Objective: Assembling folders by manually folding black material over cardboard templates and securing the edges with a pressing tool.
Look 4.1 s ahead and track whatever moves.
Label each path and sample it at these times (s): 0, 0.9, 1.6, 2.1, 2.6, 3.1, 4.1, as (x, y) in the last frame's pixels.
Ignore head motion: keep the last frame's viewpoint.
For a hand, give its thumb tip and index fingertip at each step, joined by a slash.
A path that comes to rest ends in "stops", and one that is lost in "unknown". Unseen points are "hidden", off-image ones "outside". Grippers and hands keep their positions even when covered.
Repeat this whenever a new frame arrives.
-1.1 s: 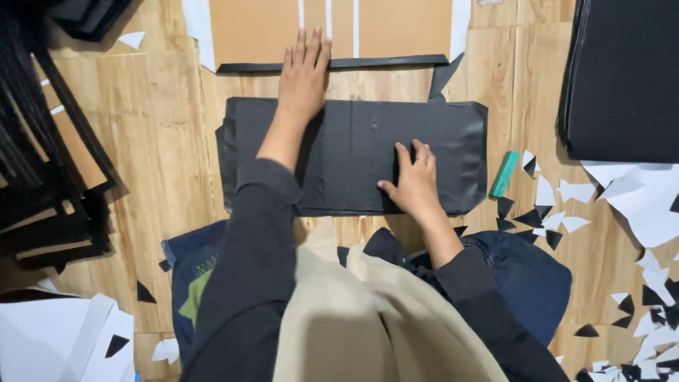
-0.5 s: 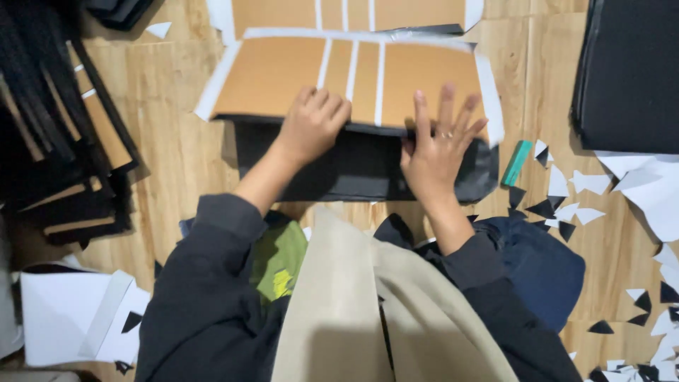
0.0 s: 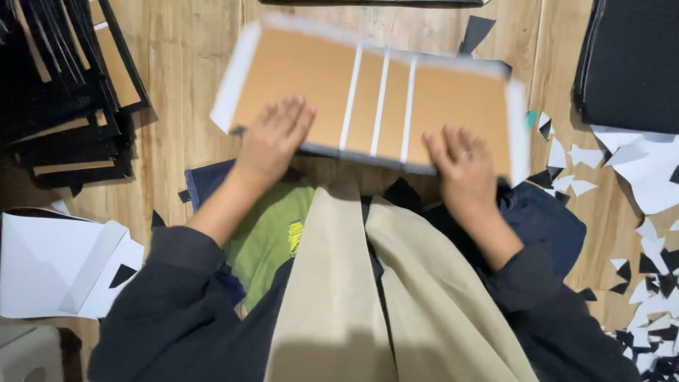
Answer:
black-covered cardboard folder: (369, 103) (391, 39) (379, 73) (380, 75) (379, 80) (388, 86) (388, 86)
black-covered cardboard folder: outside outside outside outside outside outside (385, 1)
left hand: (300, 129)/(313, 113) (315, 28)/outside (325, 73)/(334, 23) (371, 104)/(371, 73) (324, 96)/(300, 70) (362, 127)/(348, 92) (380, 36)/(380, 31)
right hand: (448, 156)/(427, 136) (448, 52)/(487, 7) (430, 91)/(434, 27) (387, 94)/(399, 71) (468, 94)/(496, 82) (402, 101)/(418, 69) (414, 76)/(423, 38)

